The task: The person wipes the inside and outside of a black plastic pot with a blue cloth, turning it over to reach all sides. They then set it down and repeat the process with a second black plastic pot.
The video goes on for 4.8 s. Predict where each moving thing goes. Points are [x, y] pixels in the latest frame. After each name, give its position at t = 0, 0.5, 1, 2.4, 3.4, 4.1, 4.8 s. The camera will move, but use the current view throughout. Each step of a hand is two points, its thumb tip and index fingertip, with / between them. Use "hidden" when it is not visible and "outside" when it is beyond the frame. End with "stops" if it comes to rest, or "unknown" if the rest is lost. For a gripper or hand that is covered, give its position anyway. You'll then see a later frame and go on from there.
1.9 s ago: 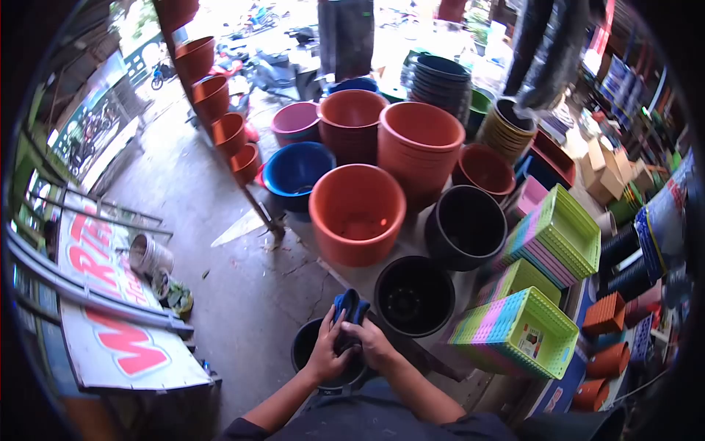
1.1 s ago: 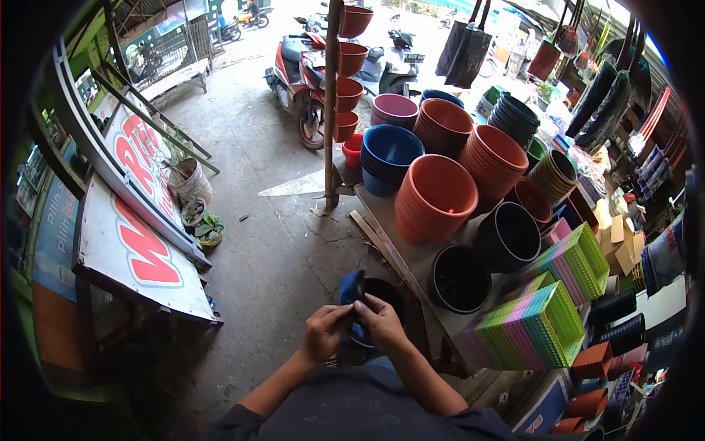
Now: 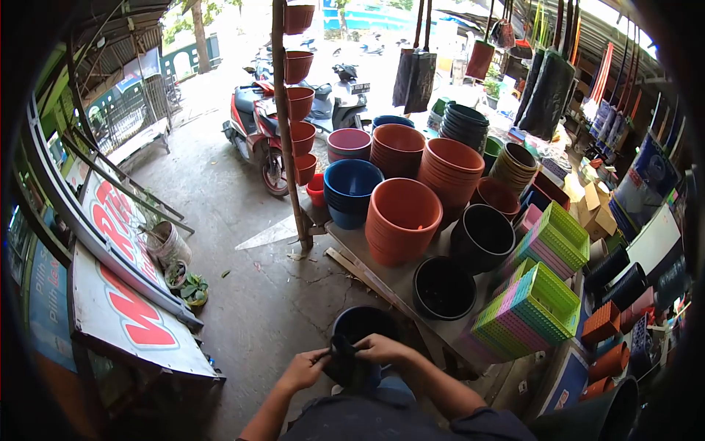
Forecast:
blue cloth: [345, 362] [341, 375] [337, 352] [334, 345] [315, 319] [300, 311] [307, 306]
left hand: [328, 358]/[330, 356] [312, 372]/[318, 365] [321, 344]/[319, 344] [308, 342]/[310, 338] [294, 291]/[297, 292] [239, 275]/[247, 281] [242, 268]/[258, 270]
right hand: [355, 357]/[349, 352] [372, 371]/[365, 363] [350, 380]/[341, 369] [350, 346]/[347, 333] [345, 331]/[346, 324] [371, 316]/[367, 311] [376, 296]/[372, 296]

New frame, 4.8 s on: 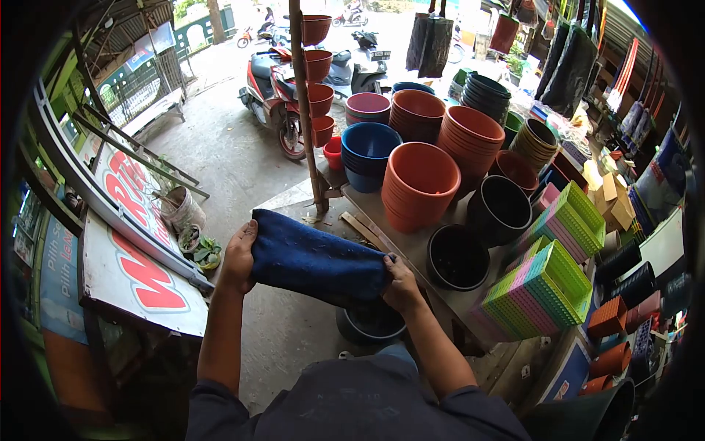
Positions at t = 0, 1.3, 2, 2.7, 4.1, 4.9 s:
blue cloth: [317, 261] [261, 276] [311, 260] [312, 255] [286, 293] [330, 296]
left hand: [252, 219]/[268, 222] [205, 245]/[217, 232] [226, 236]/[238, 233] [226, 234]/[239, 231] [224, 267]/[238, 268] [328, 308]/[333, 300]
right hand: [388, 256]/[384, 256] [346, 294]/[325, 281] [398, 252]/[401, 251] [407, 245]/[403, 242] [338, 288]/[332, 290] [333, 313]/[334, 288]

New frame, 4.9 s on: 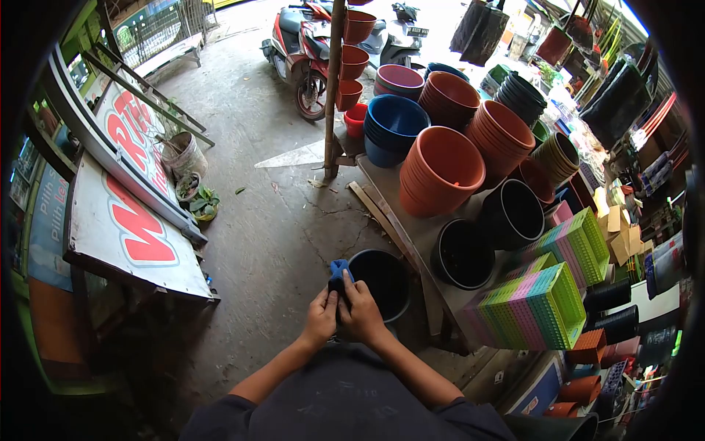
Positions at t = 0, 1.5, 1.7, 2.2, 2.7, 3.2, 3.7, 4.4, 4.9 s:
blue cloth: [339, 279] [369, 295] [376, 300] [392, 299] [401, 302] [403, 302] [412, 295] hidden hidden
black plastic pot: [376, 284] [376, 284] [376, 284] [376, 284] [373, 290] [372, 290] [380, 277] [417, 261] [416, 261]
left hand: [335, 292]/[341, 283] [348, 290]/[363, 295] [355, 284]/[347, 281] [373, 291]/[361, 292] [346, 292]/[335, 284] [345, 291]/[334, 287] [350, 268]/[352, 258] [380, 281]/[381, 262] [373, 285]/[370, 259]
right hand: [340, 299]/[346, 271] [369, 297]/[364, 298] [389, 297]/[378, 299] [399, 296]/[395, 297] [406, 299]/[409, 304] [406, 299]/[408, 304] [418, 295]/[419, 294] [363, 260]/[372, 245] [405, 271]/[398, 250]

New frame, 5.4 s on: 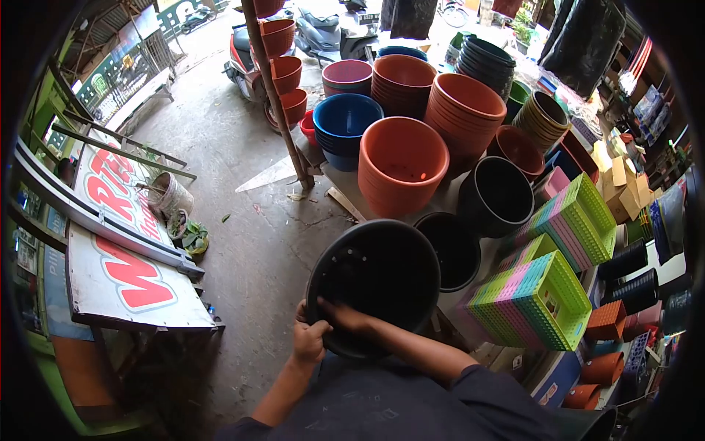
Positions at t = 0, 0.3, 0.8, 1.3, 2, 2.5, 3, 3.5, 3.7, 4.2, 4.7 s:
blue cloth: hidden hidden hidden hidden hidden [352, 325] [355, 316] [358, 304] [359, 298] [365, 330] [309, 283]
black plastic pot: [373, 289] [377, 289] [371, 284] [368, 285] [382, 297] [365, 298] [378, 306] [375, 308] [378, 312] [343, 301] [359, 304]
left hand: [325, 326]/[317, 303] [339, 324]/[332, 306] [330, 312]/[327, 291] [332, 313]/[334, 291] [340, 324]/[343, 305] [325, 328]/[324, 308] [335, 331]/[334, 298] [332, 336]/[332, 307] [336, 340]/[338, 315] [305, 329]/[300, 309] [296, 316]/[307, 305]
right hand: [322, 298]/[325, 295] [405, 245]/[381, 236] [374, 316]/[373, 310] [383, 288]/[376, 270] [343, 292]/[329, 299] [360, 337]/[362, 331] [384, 304]/[384, 283] [339, 330]/[331, 334] [359, 291]/[338, 296] [377, 346]/[369, 323] [323, 324]/[303, 287]

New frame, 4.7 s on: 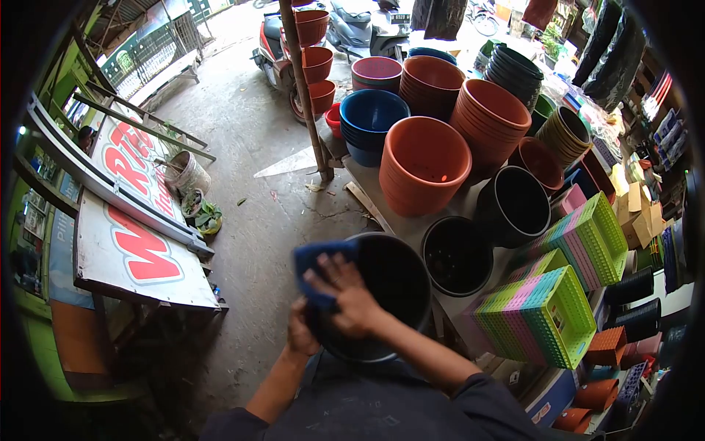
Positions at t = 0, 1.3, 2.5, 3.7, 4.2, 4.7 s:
blue cloth: [323, 270] [394, 283] [365, 254] [362, 229] [358, 188] [403, 212]
black plastic pot: [370, 297] [360, 291] [305, 232] [308, 217] [337, 243] [346, 244]
left hand: [306, 302]/[318, 292] [345, 310]/[344, 309] [231, 267]/[266, 243] [263, 224]/[277, 221] [304, 243]/[309, 235] [307, 240]/[316, 232]
right hand: [332, 313]/[317, 273] [400, 309]/[396, 275] [356, 282]/[356, 262] [346, 230]/[348, 229] [345, 213]/[352, 187] [391, 236]/[401, 210]

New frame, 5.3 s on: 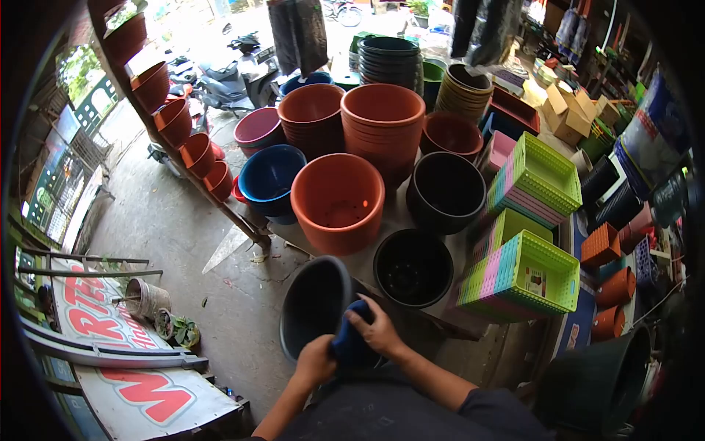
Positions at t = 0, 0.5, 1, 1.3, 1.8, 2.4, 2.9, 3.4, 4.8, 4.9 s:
blue cloth: [351, 329] [448, 314] [440, 311] [437, 315] [382, 349] [383, 352] [380, 351] [355, 305] [290, 318] [293, 299]
black plastic pot: [325, 313] [405, 274] [413, 268] stops
black plastic pot: [348, 356] [348, 356] [348, 356] [348, 356] [348, 349] [352, 350] [350, 347] [339, 318] [328, 317] [326, 314]
left hand: [335, 352]/[336, 339] [369, 320]/[381, 313] [388, 297]/[392, 293] [386, 299]/[392, 290] [320, 364]/[307, 353] [317, 366]/[307, 362] [313, 358]/[307, 354] [305, 350]/[287, 319] [274, 349]/[277, 341] [271, 349]/[276, 339]
right hand: [357, 311]/[364, 294] [450, 295]/[458, 280] [442, 296]/[450, 287] [438, 298]/[446, 296] [381, 335]/[387, 341] [382, 335]/[393, 335] [382, 333]/[391, 334] [348, 304]/[351, 303] [291, 309]/[277, 317] [300, 294]/[278, 299]

